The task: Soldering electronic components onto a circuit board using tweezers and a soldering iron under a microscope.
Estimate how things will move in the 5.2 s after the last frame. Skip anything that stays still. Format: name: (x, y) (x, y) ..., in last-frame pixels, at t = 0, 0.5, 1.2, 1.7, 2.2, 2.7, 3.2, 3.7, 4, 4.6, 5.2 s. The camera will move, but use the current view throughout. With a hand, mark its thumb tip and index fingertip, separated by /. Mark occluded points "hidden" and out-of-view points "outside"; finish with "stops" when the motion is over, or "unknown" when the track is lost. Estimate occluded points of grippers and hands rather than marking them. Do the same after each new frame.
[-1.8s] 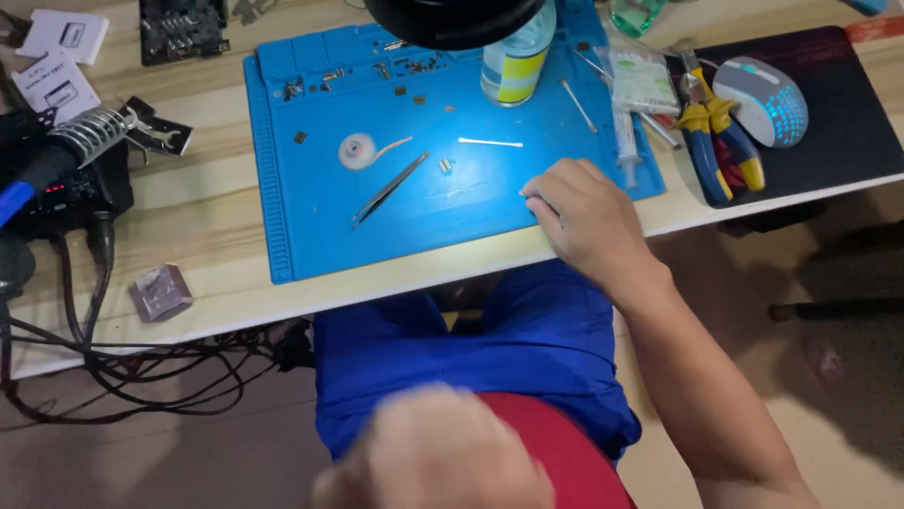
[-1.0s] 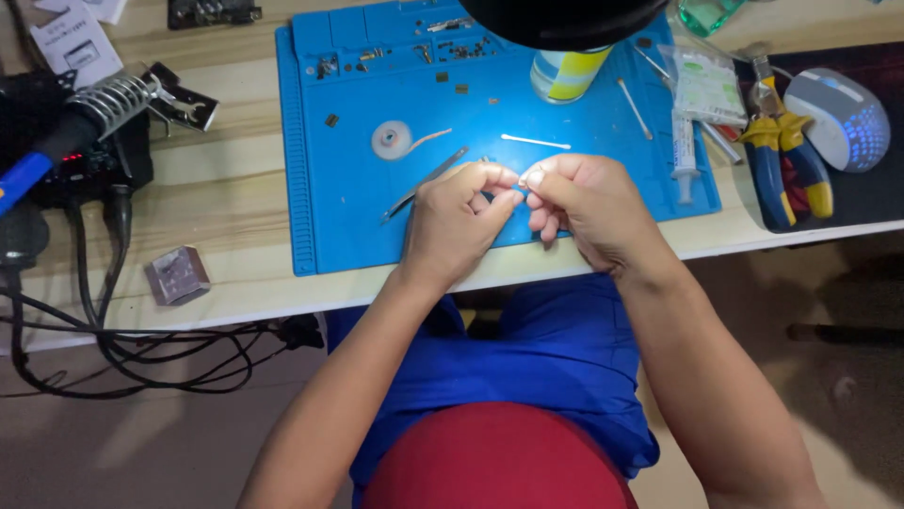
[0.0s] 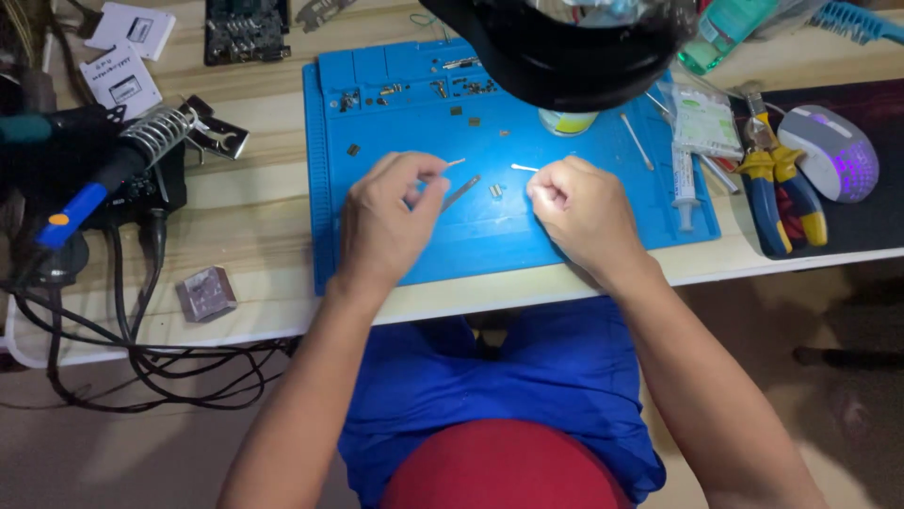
desoldering wick spool: (412, 171) (418, 176) (475, 214) (587, 252) (656, 172) stops
black tweezers: (456, 197) (456, 197) (456, 197) (456, 197) (451, 211) (390, 174) stops
left hand: (446, 187)/(447, 174) (434, 191)/(421, 159) (497, 226)/(467, 176) (567, 265)/(573, 238) (426, 231)/(425, 214) (477, 158)/(481, 147) (505, 132)/(496, 126) (511, 212)/(491, 211) (504, 227)/(502, 215) (501, 226)/(503, 213) (508, 226)/(507, 225)
right hand: (535, 186)/(536, 199) (545, 201)/(543, 185) (521, 242)/(528, 223) (592, 252)/(604, 230) (665, 168)/(678, 136) (548, 236)/(548, 219) (546, 233)/(545, 219) (538, 225)/(537, 211) (514, 228)/(517, 212) (517, 227)/(520, 213) (510, 227)/(515, 223)

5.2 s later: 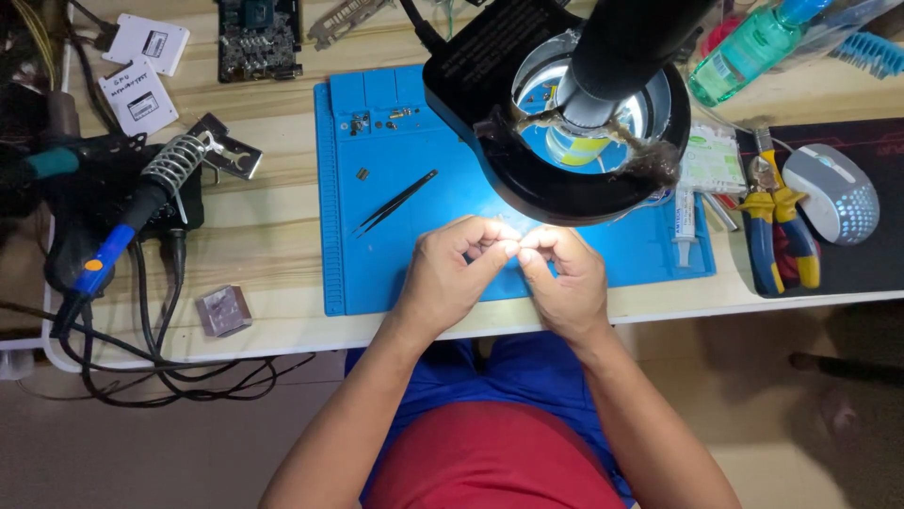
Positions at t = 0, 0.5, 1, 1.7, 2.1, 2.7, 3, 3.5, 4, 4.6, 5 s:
left hand: (512, 250)/(511, 249) (506, 261)/(505, 266) (506, 259)/(504, 261) (497, 157)/(498, 146) (495, 156)/(491, 153) (498, 229)/(494, 210) (500, 234)/(496, 224) (498, 230)/(498, 227) (496, 232)/(497, 228) (507, 239)/(503, 232) (503, 232)/(484, 244)
right hand: (514, 247)/(519, 244) (529, 242)/(520, 265) (519, 254)/(518, 276) (510, 264)/(509, 275) (514, 266)/(514, 275) (540, 246)/(542, 250) (534, 248)/(536, 239) (535, 249)/(535, 241) (534, 249)/(533, 241) (542, 245)/(541, 242) (632, 246)/(627, 240)

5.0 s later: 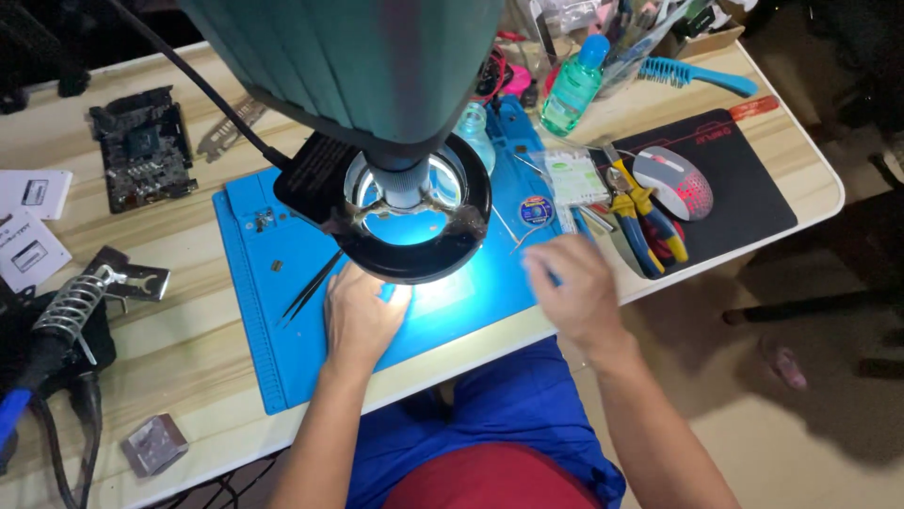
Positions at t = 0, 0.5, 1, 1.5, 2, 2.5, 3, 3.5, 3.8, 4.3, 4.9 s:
flux syringe: (566, 221) (589, 237) (572, 284) (475, 318) (464, 321) stops
left hand: (412, 278)/(398, 293) (395, 278)/(382, 292) (425, 296)/(425, 303) (470, 345)/(465, 296) (470, 355)/(452, 302) (461, 355)/(441, 303) (464, 356)/(443, 307) (465, 354)/(444, 323) stops
right hand: (523, 263)/(517, 259) (598, 253)/(600, 243) (609, 290)/(597, 283) (483, 345)/(484, 319) (494, 355)/(474, 316) (484, 347)/(475, 314) (489, 344)/(476, 315) stops

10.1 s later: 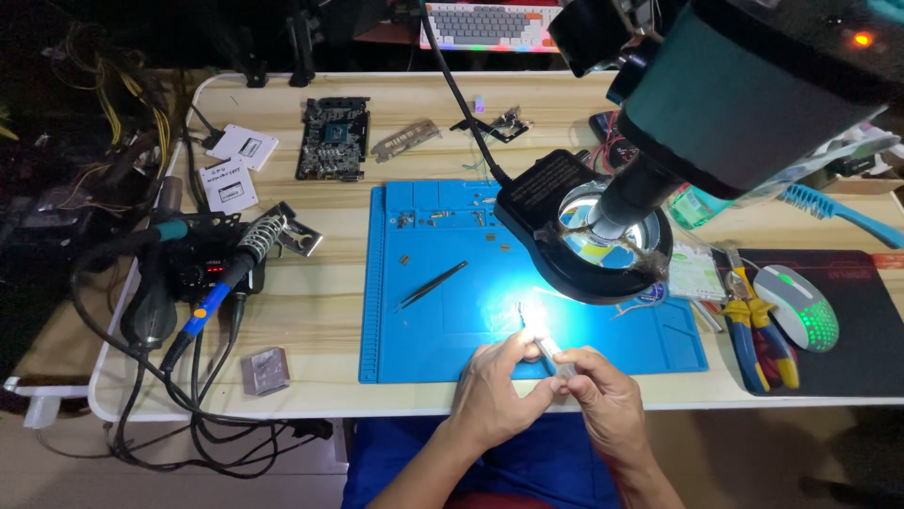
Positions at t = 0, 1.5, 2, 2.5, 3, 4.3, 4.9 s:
flux syringe: (549, 352) (550, 352) (552, 350) (553, 350) (555, 350) (599, 340) (701, 331)
left hand: (553, 384)/(538, 341) (556, 384)/(541, 343) (555, 383)/(541, 342) (556, 382)/(542, 342) (556, 383)/(543, 336) (553, 385)/(550, 337) (556, 374)/(560, 346)
right hand: (569, 380)/(559, 360) (572, 381)/(559, 360) (572, 382)/(560, 359) (570, 381)/(561, 358) (574, 380)/(561, 358) (614, 392)/(614, 345) (681, 355)/(696, 333)

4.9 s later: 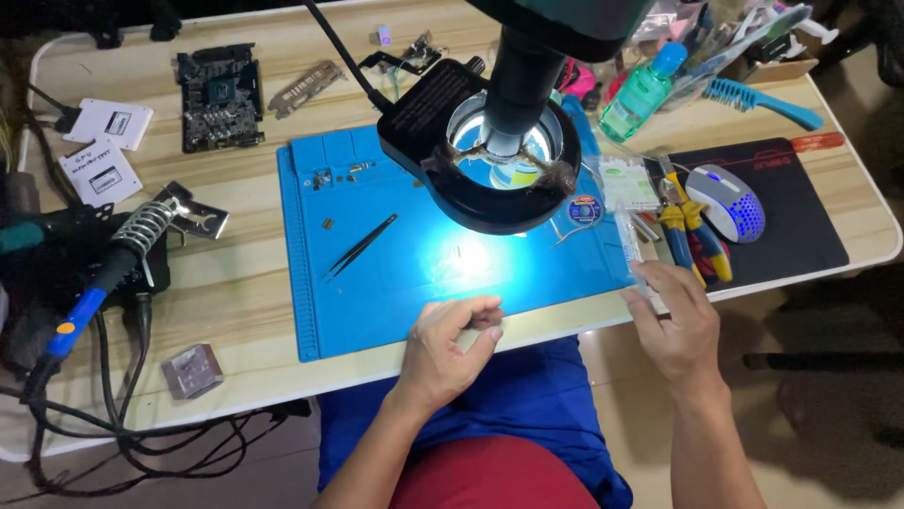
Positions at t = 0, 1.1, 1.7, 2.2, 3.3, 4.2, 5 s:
flux syringe: (636, 263) (557, 268) (557, 268) (557, 268) (557, 268) (557, 268) hidden
black tweezers: (362, 246) (362, 246) (362, 246) (362, 246) (362, 246) (364, 248) (552, 282)
left hand: (501, 331)/(501, 302) (384, 323)/(384, 305) (377, 312)/(381, 304) (385, 307)/(386, 299) (354, 337)/(351, 327) (353, 268)/(350, 262) (461, 316)/(463, 304)
right hand: (623, 289)/(634, 265) (444, 425)/(436, 415) (387, 362)/(386, 362) (385, 364)/(386, 364) (465, 407)/(453, 399) (466, 394)/(458, 384) (519, 291)/(528, 274)

